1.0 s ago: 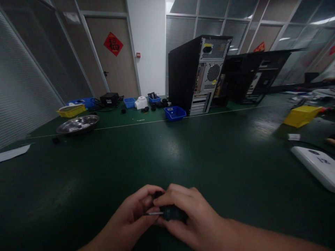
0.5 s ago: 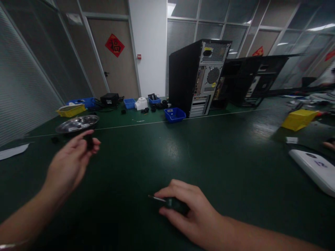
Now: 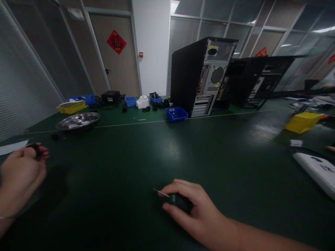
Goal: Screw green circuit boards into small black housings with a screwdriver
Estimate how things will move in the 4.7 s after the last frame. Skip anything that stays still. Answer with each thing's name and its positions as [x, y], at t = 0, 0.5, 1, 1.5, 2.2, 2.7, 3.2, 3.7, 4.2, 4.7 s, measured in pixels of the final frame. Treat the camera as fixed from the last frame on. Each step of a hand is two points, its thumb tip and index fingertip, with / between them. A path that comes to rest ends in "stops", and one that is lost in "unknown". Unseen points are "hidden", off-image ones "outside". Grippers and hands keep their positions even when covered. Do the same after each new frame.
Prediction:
green-handled screwdriver: [175, 199] [176, 193] [179, 202] [182, 212] [182, 212] [181, 211] [181, 212] [181, 211] [174, 211] [174, 212]
small black housing: [115, 162] [147, 191] [144, 201] [145, 206] [146, 206] [148, 204] [148, 203] [147, 201] [146, 194] [148, 195]
small green circuit board: hidden hidden [144, 201] [145, 205] [146, 206] [146, 202] [146, 202] [146, 200] [148, 193] [149, 194]
right hand: [166, 209]/[159, 200] [173, 200]/[163, 179] [168, 213]/[151, 199] [170, 215]/[152, 203] [170, 217]/[151, 204] [170, 215]/[152, 203] [170, 216]/[152, 205] [171, 213]/[153, 202] [169, 219]/[152, 201] [169, 220]/[149, 203]

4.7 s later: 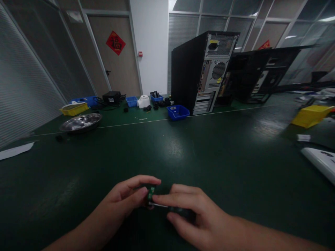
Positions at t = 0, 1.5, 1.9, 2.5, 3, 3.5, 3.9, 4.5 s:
green-handled screwdriver: [177, 211] [176, 201] [176, 202] [179, 194] [180, 190] [175, 211] [172, 224] [175, 215]
small black housing: [150, 194] [148, 195] [148, 195] [146, 191] [154, 217] [151, 221] [152, 217] [151, 194]
small green circuit board: [151, 193] hidden [147, 195] [146, 190] [163, 219] [163, 219] [167, 221] [174, 225]
left hand: [150, 189]/[159, 183] [153, 198]/[158, 190] [153, 199]/[159, 191] [154, 197]/[155, 186] [163, 238]/[170, 215] [159, 241]/[156, 223] [154, 245]/[159, 222] [155, 209]/[156, 189]
right hand: [172, 219]/[152, 202] [169, 206]/[155, 196] [168, 206]/[154, 195] [171, 198]/[159, 187] [173, 193]/[162, 186] [174, 226]/[157, 214] [172, 234]/[162, 223] [174, 247]/[165, 219]

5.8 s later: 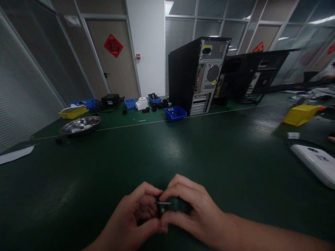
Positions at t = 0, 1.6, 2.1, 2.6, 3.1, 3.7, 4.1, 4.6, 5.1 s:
green-handled screwdriver: [177, 204] [176, 200] [176, 196] [172, 193] [172, 197] [172, 199] stops
small black housing: [159, 206] [52, 155] [100, 150] [147, 183] [145, 191] [145, 192] [144, 193] [147, 189] [147, 190]
small green circuit board: [163, 208] hidden hidden [144, 183] [144, 191] stops
left hand: [170, 225]/[164, 205] [55, 143]/[55, 141] [100, 150]/[105, 146] [145, 180]/[153, 178] [151, 194]/[159, 185] [152, 193]/[158, 187] [153, 196]/[159, 189] [152, 196]/[152, 181] [147, 191]/[158, 184]
right hand: [160, 223]/[161, 206] [164, 214]/[159, 200] [165, 209]/[158, 191] [168, 199]/[155, 185] [168, 203]/[153, 190] [166, 207]/[152, 193] [166, 210]/[150, 197] [169, 208]/[155, 191] [168, 211]/[152, 194]

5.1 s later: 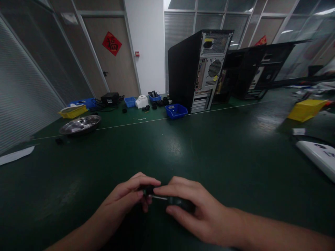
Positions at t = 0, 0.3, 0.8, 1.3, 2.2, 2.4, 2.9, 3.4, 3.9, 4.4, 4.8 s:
green-handled screwdriver: [174, 202] [173, 196] [173, 197] [173, 196] [186, 183] [185, 183] [187, 186] [188, 188] [189, 180] [191, 179] [193, 183]
small black housing: [148, 190] [147, 188] [145, 189] [145, 189] [162, 177] [160, 178] [161, 178] [161, 178] [156, 176] [108, 161] [123, 170]
small green circuit board: [145, 192] [144, 188] [146, 188] [145, 189] [163, 177] [162, 178] [163, 178] [95, 221] [102, 151] [111, 153] [176, 213]
left hand: [147, 191]/[159, 184] [150, 192]/[159, 185] [152, 193]/[157, 189] [152, 194]/[156, 189] [170, 182]/[174, 176] [168, 184]/[172, 178] [167, 183]/[172, 178] [170, 184]/[173, 179] [160, 178]/[164, 174] [114, 164]/[115, 161] outside
right hand: [170, 212]/[153, 195] [169, 204]/[154, 189] [169, 202]/[153, 187] [169, 202]/[153, 188] [183, 186]/[167, 175] [182, 187]/[166, 176] [182, 189]/[167, 176] [183, 192]/[167, 179] [185, 184]/[172, 171] [185, 183]/[173, 173] [186, 190]/[174, 177]

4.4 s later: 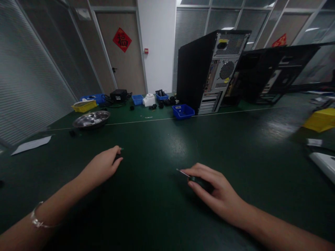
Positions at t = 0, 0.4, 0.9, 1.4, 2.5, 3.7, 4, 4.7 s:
green-handled screwdriver: [197, 181] [199, 185] [189, 205] [197, 188] [191, 205] [194, 192] [193, 193] [190, 211]
small black housing: [117, 156] [132, 166] [162, 185] [162, 199] [165, 208] [100, 152] [88, 142] [161, 196]
small green circuit board: [121, 149] [182, 211] [185, 216] [185, 194] [176, 220] hidden hidden [161, 199]
left hand: [123, 159]/[123, 157] outside/[181, 248] [170, 194]/[172, 190] [171, 208]/[168, 199] [181, 222]/[178, 213] unknown
right hand: [191, 184]/[180, 174] [191, 191]/[181, 178] [183, 222]/[181, 209] [186, 193]/[183, 195] [179, 215]/[177, 217] [183, 198]/[178, 192] [183, 200]/[178, 192] [187, 217]/[170, 200]

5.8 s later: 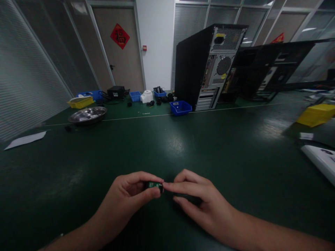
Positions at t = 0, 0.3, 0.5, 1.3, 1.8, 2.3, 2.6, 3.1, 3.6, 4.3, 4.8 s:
green-handled screwdriver: [184, 197] [185, 196] [184, 197] [184, 194] [183, 193] [183, 194] [184, 194] [184, 199] [184, 198] [186, 187] [185, 187]
small black housing: [155, 187] [156, 186] [155, 185] [154, 177] [150, 176] [154, 179] [153, 183] [157, 187] [158, 188] [163, 212] [163, 212]
small green circuit board: [154, 185] [154, 184] [154, 183] hidden hidden [151, 179] [152, 183] [156, 188] [157, 187] [163, 210] [163, 210]
left hand: [163, 192]/[164, 183] [163, 189]/[164, 181] [162, 189]/[163, 182] [159, 184]/[155, 170] [156, 181]/[156, 173] [156, 179]/[165, 174] [157, 188]/[165, 180] [158, 192]/[170, 187] [159, 190]/[170, 188] [163, 213]/[174, 218] [165, 223]/[175, 201]
right hand: [177, 199]/[161, 185] [178, 199]/[162, 183] [177, 200]/[161, 185] [179, 199]/[163, 182] [177, 199]/[161, 180] [178, 197]/[162, 183] [179, 197]/[163, 182] [179, 201]/[161, 188] [178, 201]/[161, 186] [179, 191]/[166, 177] [179, 192]/[166, 178]

